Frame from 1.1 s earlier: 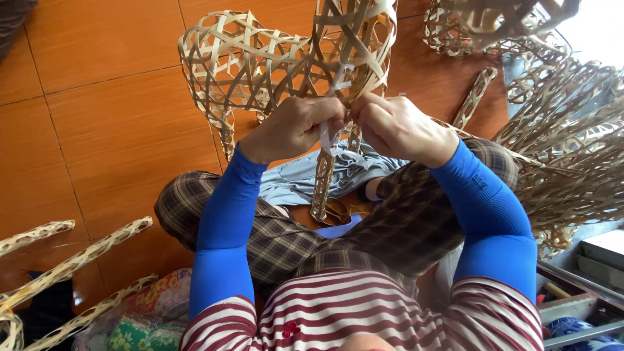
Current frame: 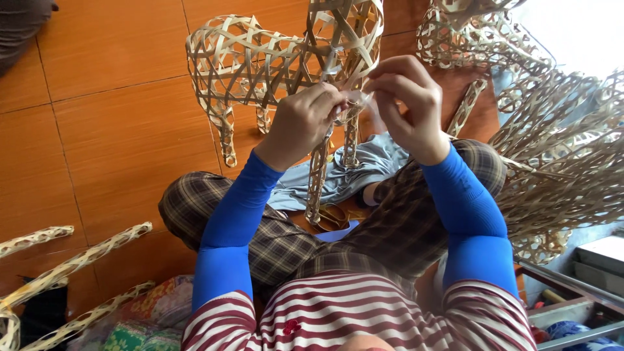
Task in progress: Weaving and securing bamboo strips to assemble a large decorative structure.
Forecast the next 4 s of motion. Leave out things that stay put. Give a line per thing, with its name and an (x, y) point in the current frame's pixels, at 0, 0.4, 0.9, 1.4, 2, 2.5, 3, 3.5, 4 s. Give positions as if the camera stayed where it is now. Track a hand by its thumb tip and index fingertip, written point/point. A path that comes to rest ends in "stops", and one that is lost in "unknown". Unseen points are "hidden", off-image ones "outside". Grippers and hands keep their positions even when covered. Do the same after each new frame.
woven bamboo animal frame: (302, 70) (298, 70) (307, 71) (317, 69) (316, 70) (247, 28) (264, 15) stops
white plastic tying ribbon: (357, 100) (344, 102) (342, 93) (332, 89) (314, 91) (297, 93) (314, 101) stops
left hand: (341, 109)/(341, 96) (341, 106)/(343, 98) (341, 100)/(344, 73) (334, 109)/(331, 100) (310, 138)/(299, 140) (302, 116)/(292, 108) (279, 109)/(265, 97) (271, 92)/(265, 98) (277, 77)/(297, 74)
right hand: (368, 99)/(362, 99) (353, 108)/(350, 98) (348, 110)/(343, 95) (344, 102)/(341, 100) (351, 92)/(360, 74) (325, 127)/(317, 104) (328, 184)/(329, 181) (326, 170)/(328, 169) (339, 156)/(343, 150)

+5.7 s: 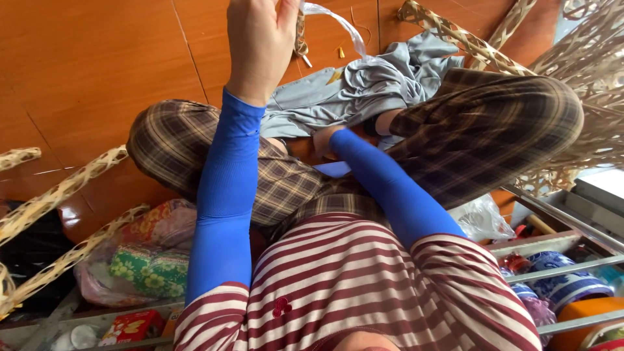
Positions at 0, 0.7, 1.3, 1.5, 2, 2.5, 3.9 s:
woven bamboo animal frame: (301, 44) (301, 44) (301, 44) (301, 44) (301, 44) outside outside
white plastic tying ribbon: (341, 21) (318, 19) (323, 27) (316, 39) (348, 57) stops
yellow-handled scissors: hidden (330, 138) (396, 19) outside (406, 19) hidden outside
left hand: outside/(290, 1) outside outside outside outside outside outside
right hand: (319, 146)/(325, 146) (320, 138)/(322, 118) (382, 39)/(374, 5) (348, 13)/outside (404, 30)/(397, 17) outside outside

